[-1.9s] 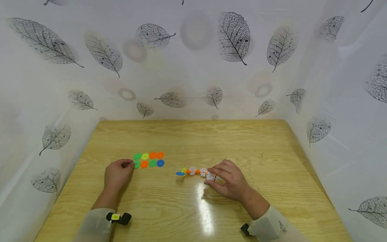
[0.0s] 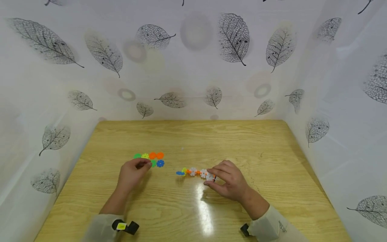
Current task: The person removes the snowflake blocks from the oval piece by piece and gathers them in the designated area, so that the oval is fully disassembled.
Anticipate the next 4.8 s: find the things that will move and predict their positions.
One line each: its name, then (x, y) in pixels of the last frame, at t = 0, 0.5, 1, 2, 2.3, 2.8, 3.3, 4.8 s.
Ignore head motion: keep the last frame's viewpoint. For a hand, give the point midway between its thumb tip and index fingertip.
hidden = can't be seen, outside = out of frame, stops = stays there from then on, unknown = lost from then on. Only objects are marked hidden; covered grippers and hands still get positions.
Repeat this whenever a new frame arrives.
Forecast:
white snowflake block: (210, 177) (209, 178) (206, 177) (204, 178) (202, 177) (199, 175) (197, 175) (164, 168)
white snowflake block: hidden hidden hidden hidden hidden (205, 178) (204, 178) (214, 174)
left hand: (150, 163) (166, 167) (184, 173) (201, 182) (199, 180) (195, 177) (192, 177) (161, 170)

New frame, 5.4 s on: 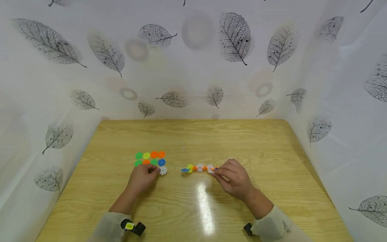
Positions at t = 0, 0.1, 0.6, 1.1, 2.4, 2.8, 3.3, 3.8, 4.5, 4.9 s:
white snowflake block: (214, 173) (214, 174) (214, 173) (213, 173) (211, 174) (210, 175) (206, 175) (205, 176) stops
left hand: (159, 171) (158, 172) (157, 171) (157, 171) (179, 172) (193, 175) (203, 177) (202, 178) (200, 177) (198, 176)
right hand: (213, 176) (212, 176) (212, 176) (211, 176) (210, 176) (210, 177) (208, 179) (207, 179) stops

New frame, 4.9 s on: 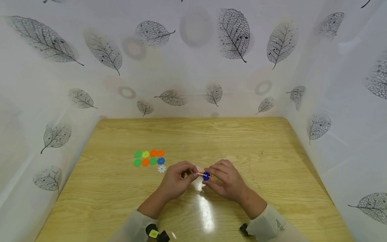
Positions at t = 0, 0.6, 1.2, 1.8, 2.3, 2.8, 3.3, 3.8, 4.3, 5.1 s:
white snowflake block: (201, 174) (186, 163) (172, 165) (158, 167) (154, 169) (153, 169) (153, 169) (154, 169) hidden hidden
left hand: (198, 175) (183, 165) (169, 166) (154, 167) (150, 168) (149, 169) (149, 168) (149, 169) (157, 169) (177, 171)

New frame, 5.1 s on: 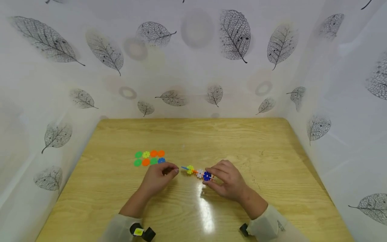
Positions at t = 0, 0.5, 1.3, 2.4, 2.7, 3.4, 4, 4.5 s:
dark blue snowflake block: (207, 176) (204, 177) (204, 178) (200, 174) (195, 171) (171, 163) (154, 165) (147, 167)
left hand: (178, 172) (192, 175) (201, 178) (197, 175) (192, 172) (168, 164) (151, 165) (142, 167)

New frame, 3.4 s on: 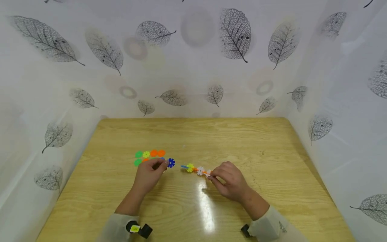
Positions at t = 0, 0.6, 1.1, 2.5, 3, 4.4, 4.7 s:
chain of interlocked snowflake blocks: (199, 171) (199, 171) (199, 171) (199, 172) (199, 173) (199, 176) (202, 179)
dark blue snowflake block: (171, 163) (154, 165) (147, 167) (146, 170) stops
white snowflake block: (209, 175) (209, 176) (209, 176) (210, 176) (210, 176) (204, 175) (201, 174)
left hand: (167, 164) (151, 165) (143, 167) (140, 170) (143, 167) (192, 172) (197, 174)

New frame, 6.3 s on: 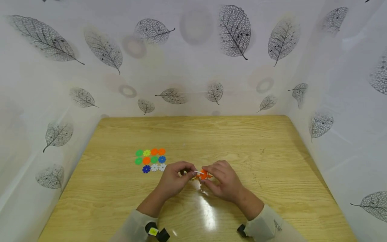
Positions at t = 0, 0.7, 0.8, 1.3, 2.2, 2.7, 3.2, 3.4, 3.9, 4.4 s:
white snowflake block: (198, 172) (197, 170) (196, 170) (190, 166) (172, 159) (157, 162) (145, 163) (142, 164) (139, 168) (137, 169)
left hand: (196, 173) (194, 172) (193, 172) (187, 167) (168, 161) (153, 163) (141, 163) (138, 164) (134, 166) (133, 167)

